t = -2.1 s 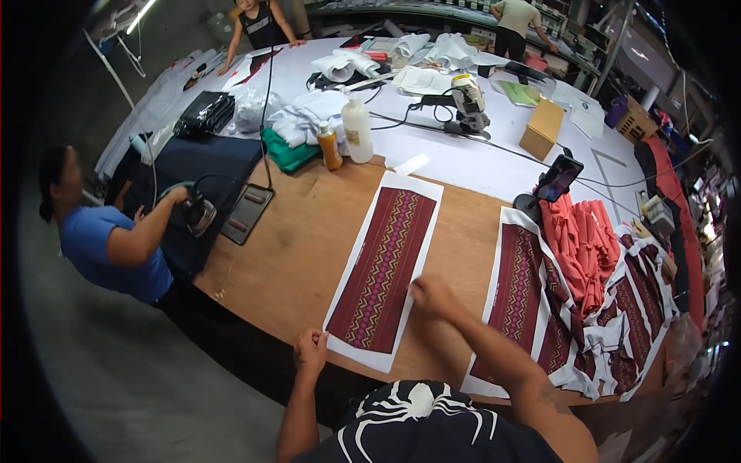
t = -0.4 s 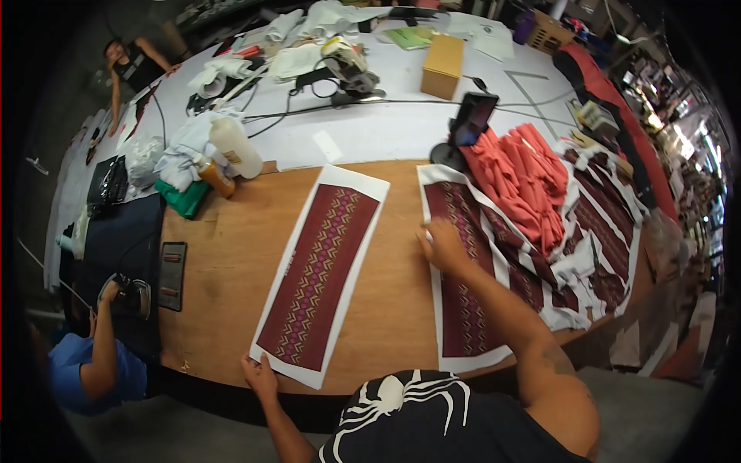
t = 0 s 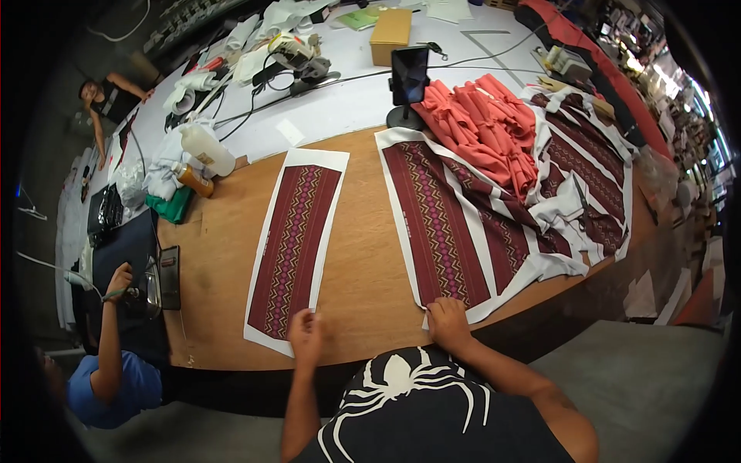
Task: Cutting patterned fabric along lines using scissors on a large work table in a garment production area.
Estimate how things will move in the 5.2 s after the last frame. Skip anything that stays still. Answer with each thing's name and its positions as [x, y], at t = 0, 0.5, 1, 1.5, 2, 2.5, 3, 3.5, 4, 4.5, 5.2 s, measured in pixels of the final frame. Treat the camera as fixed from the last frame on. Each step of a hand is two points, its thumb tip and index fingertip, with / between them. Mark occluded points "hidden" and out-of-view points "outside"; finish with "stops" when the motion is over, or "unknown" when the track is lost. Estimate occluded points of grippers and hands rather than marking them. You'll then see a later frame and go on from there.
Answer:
three-panel patterned fabric sheet: [469, 226] [454, 241] [430, 257] [406, 262] [417, 264] [414, 267] [418, 257] [414, 253] [431, 233] [438, 285] [425, 291]
left hand: [317, 316]/[310, 310] [369, 257]/[367, 258] [328, 293]/[323, 289] [311, 317]/[296, 307] [338, 294]/[317, 280] [346, 222]/[337, 208] [386, 193]/[377, 176] [381, 176]/[375, 175] [301, 190]/[305, 182] [269, 281]/[270, 266] [322, 276]/[320, 269]
right hand: [428, 316]/[430, 307] [374, 336]/[371, 332] [475, 238]/[478, 228] [471, 204]/[470, 187] [502, 183]/[503, 182] [471, 216]/[473, 208] [474, 213]/[482, 209] [441, 320]/[451, 325] [578, 266]/[558, 244] [569, 248]/[566, 237] [515, 263]/[516, 267]

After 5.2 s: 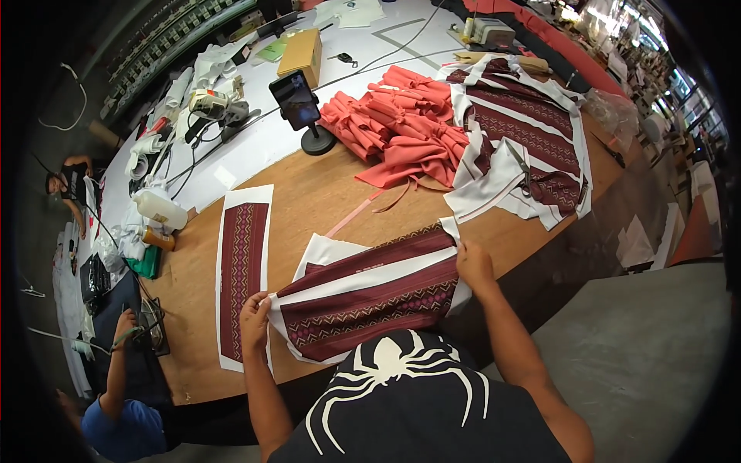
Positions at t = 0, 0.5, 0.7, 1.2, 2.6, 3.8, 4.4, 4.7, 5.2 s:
three-panel patterned fabric sheet: [368, 295] [368, 277] [360, 263] [349, 246] [344, 154] [360, 242] [352, 250] [351, 252] [352, 256]
left hand: [268, 298]/[268, 293] [218, 278]/[224, 270] [196, 268]/[201, 258] [170, 254]/[169, 233] [137, 148]/[145, 141] [330, 348]/[329, 349] [317, 356]/[316, 354] stops
right hand: [459, 248]/[463, 251] [517, 217]/[516, 207] [512, 216]/[509, 196] [522, 194]/[519, 184] [623, 96]/[619, 101] [308, 150]/[311, 148] [371, 211]/[375, 194] [430, 238]/[439, 232] [427, 231]/[435, 227]

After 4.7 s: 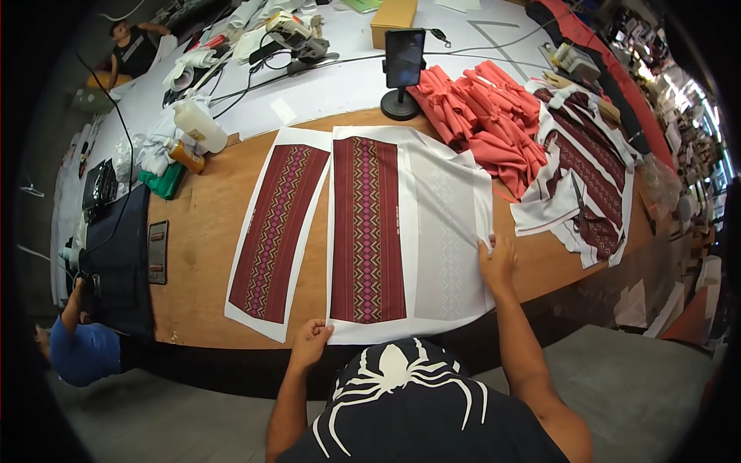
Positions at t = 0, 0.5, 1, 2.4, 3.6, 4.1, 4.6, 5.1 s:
single maroon patterned fabric panel: [276, 229] [276, 229] [276, 229] [273, 221] [239, 245] stops
three-panel patterned fabric sheet: [405, 231] [406, 236] [400, 242] [409, 227] [409, 231] [379, 218] [383, 216] [383, 223]
left hand: [332, 327]/[332, 325] [334, 331]/[333, 328] [326, 344]/[323, 341] [291, 270]/[289, 269] [322, 151]/[313, 143] [280, 153]/[276, 155] [341, 262]/[330, 248] [353, 305]/[343, 306]
right hand: [483, 241]/[493, 238] [483, 234]/[490, 232] [449, 173]/[462, 159] [427, 218]/[431, 199] [479, 264]/[487, 256] [486, 230]/[490, 228] [440, 287]/[445, 276] [416, 289]/[425, 287]

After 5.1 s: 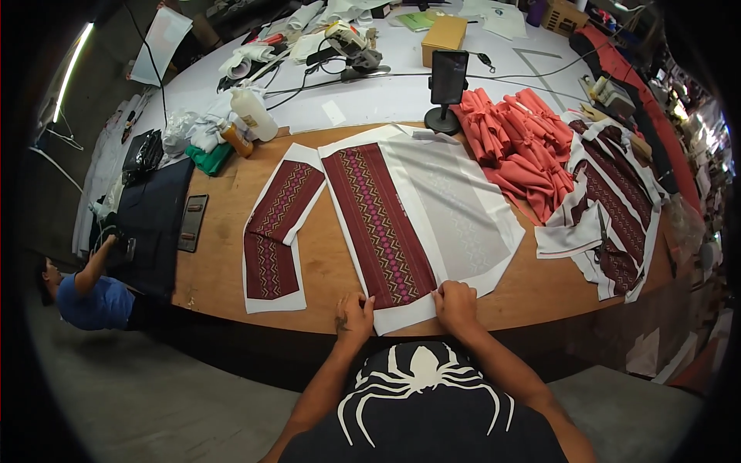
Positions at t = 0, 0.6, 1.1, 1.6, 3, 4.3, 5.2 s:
three-panel patterned fabric sheet: [413, 226] [411, 224] [410, 226] [409, 222] [410, 226] [423, 214] [429, 105]
left hand: [372, 299]/[362, 298] [362, 307]/[348, 298] [358, 318]/[352, 315] [365, 326]/[357, 324] [367, 327]/[357, 323] [437, 272]/[397, 245] [136, 148]/[147, 143]
right hand: [435, 294]/[444, 293] [425, 312]/[430, 304] [392, 176]/[398, 183] [373, 148]/[380, 151] [506, 258]/[512, 260] [322, 263]/[335, 262] unknown

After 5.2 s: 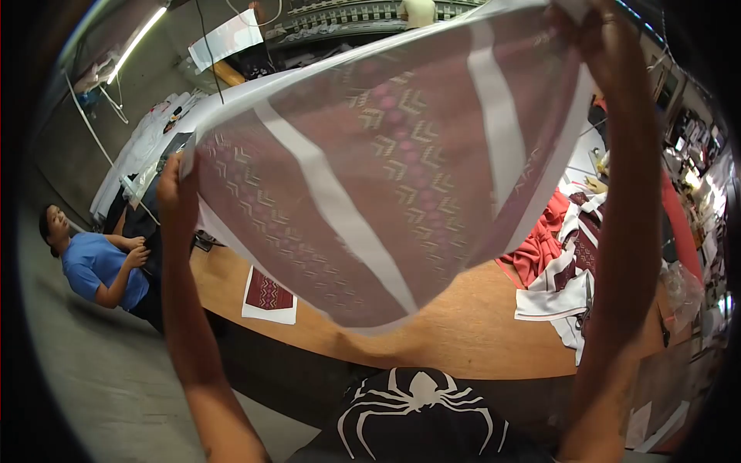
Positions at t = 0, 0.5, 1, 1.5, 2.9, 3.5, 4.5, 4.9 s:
three-panel patterned fabric sheet: [399, 174] [362, 147] [371, 228] [360, 253] [369, 263] [373, 275] stops
left hand: [190, 157]/[197, 155] [186, 119]/[191, 104] [232, 284]/[236, 275] [401, 324]/[389, 285] [327, 345]/[325, 344] [339, 307]/[334, 291] [386, 269]/[378, 244] [405, 301]/[398, 275]
right hand: [577, 1]/[569, 2] [538, 56]/[532, 58] [508, 262]/[511, 265] [412, 294]/[416, 294] [472, 309]/[476, 313] [458, 275]/[465, 269] [461, 316]/[475, 300] [575, 328]/[578, 325]

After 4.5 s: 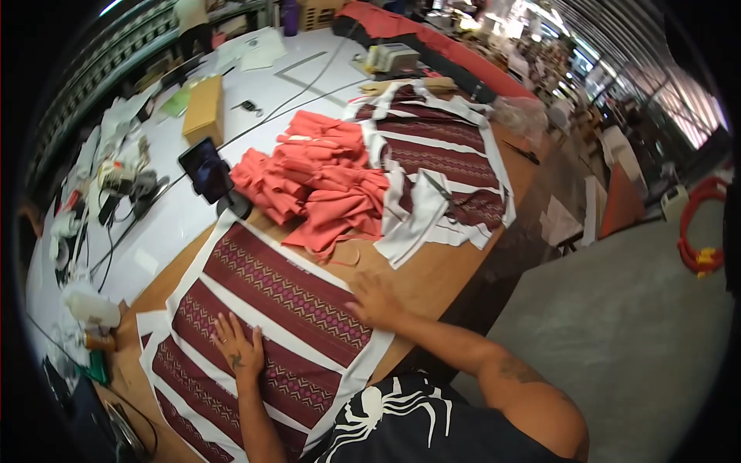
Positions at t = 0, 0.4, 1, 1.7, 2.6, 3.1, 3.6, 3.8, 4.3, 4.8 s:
metal scissors: [446, 193] [450, 207] [461, 218] [420, 379] [395, 396] stops
left hand: [256, 330]/[229, 315] [298, 342]/[270, 327] [339, 379]/[308, 366] [359, 401]/[349, 382] [352, 389]/[312, 366] stops
right hand: [352, 306]/[350, 283] [454, 221]/[455, 217] [461, 232]/[473, 240] [440, 390]/[455, 389] [411, 408]/[425, 404] stops

